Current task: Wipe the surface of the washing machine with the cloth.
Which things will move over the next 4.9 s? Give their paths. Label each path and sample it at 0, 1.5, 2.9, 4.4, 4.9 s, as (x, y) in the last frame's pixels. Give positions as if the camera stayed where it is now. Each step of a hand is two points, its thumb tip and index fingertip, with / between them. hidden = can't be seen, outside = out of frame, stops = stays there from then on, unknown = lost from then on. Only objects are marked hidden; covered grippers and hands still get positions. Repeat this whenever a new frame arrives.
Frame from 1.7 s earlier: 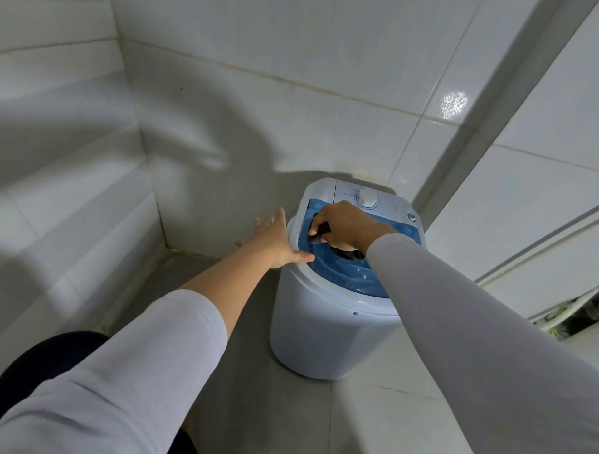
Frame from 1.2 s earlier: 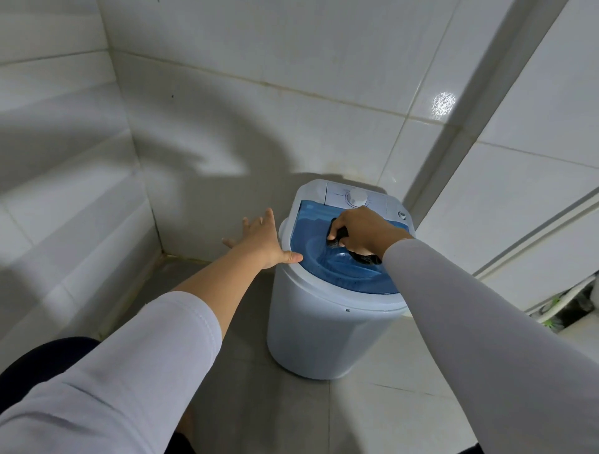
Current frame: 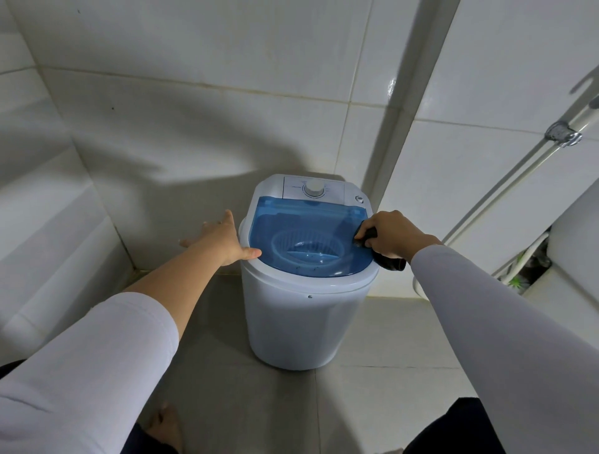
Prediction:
dark gray cleaning cloth: (381, 251) (261, 238) (349, 252) (334, 241) (277, 257)
left hand: (260, 253)/(225, 209) (262, 248)/(216, 215) (264, 256)/(220, 214) (261, 256)/(226, 216) (242, 253)/(219, 213)
right hand: (369, 239)/(356, 240) (248, 231)/(236, 236) (336, 245)/(324, 246) (316, 227)/(305, 226) (256, 248)/(246, 247)

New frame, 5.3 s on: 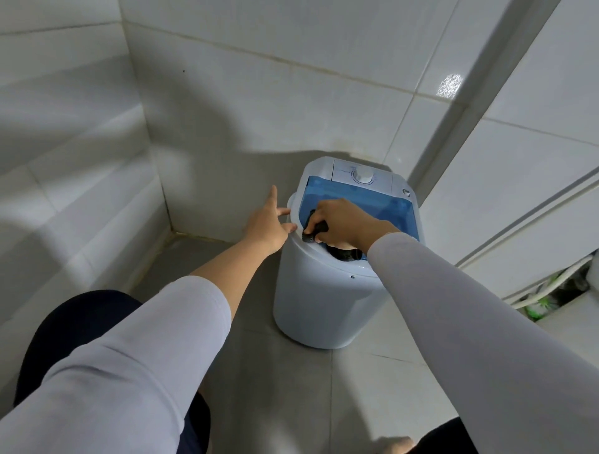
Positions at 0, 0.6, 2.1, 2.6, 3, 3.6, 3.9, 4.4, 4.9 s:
dark gray cleaning cloth: (332, 243) (363, 260) (441, 264) (376, 222) (375, 227) (366, 225) (347, 223) (375, 229) (404, 248)
left hand: (295, 223)/(270, 183) (296, 222)/(279, 185) (335, 235)/(301, 197) (327, 224)/(292, 186) (320, 217)/(285, 186) (316, 215)/(284, 187) (315, 219)/(284, 187) (316, 218)/(284, 189) (315, 217)/(297, 197)
right hand: (314, 234)/(303, 230) (349, 253)/(335, 247) (420, 251)/(416, 247) (374, 232)/(362, 215) (361, 239)/(359, 232) (365, 228)/(351, 219) (344, 226)/(327, 218) (371, 227)/(357, 227) (382, 225)/(380, 221)

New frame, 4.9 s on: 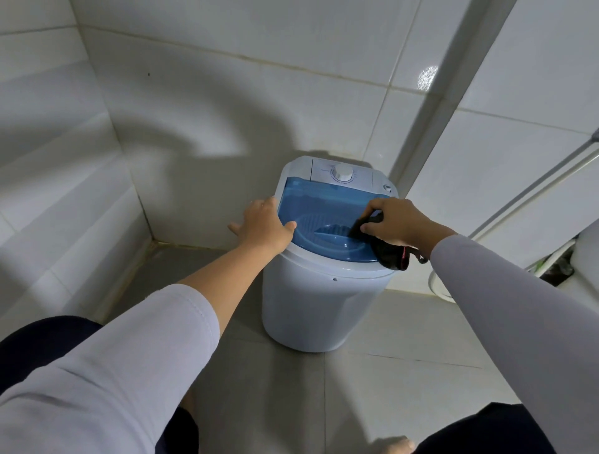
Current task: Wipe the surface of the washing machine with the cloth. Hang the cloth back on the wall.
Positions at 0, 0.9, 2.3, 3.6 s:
dark gray cleaning cloth: (386, 245) (366, 188) (242, 103) outside
left hand: (293, 219)/(275, 199) (356, 154)/(349, 149) (236, 48)/(234, 42) unknown
right hand: (362, 224)/(360, 219) (379, 139)/(363, 141) (249, 59)/(262, 54) unknown

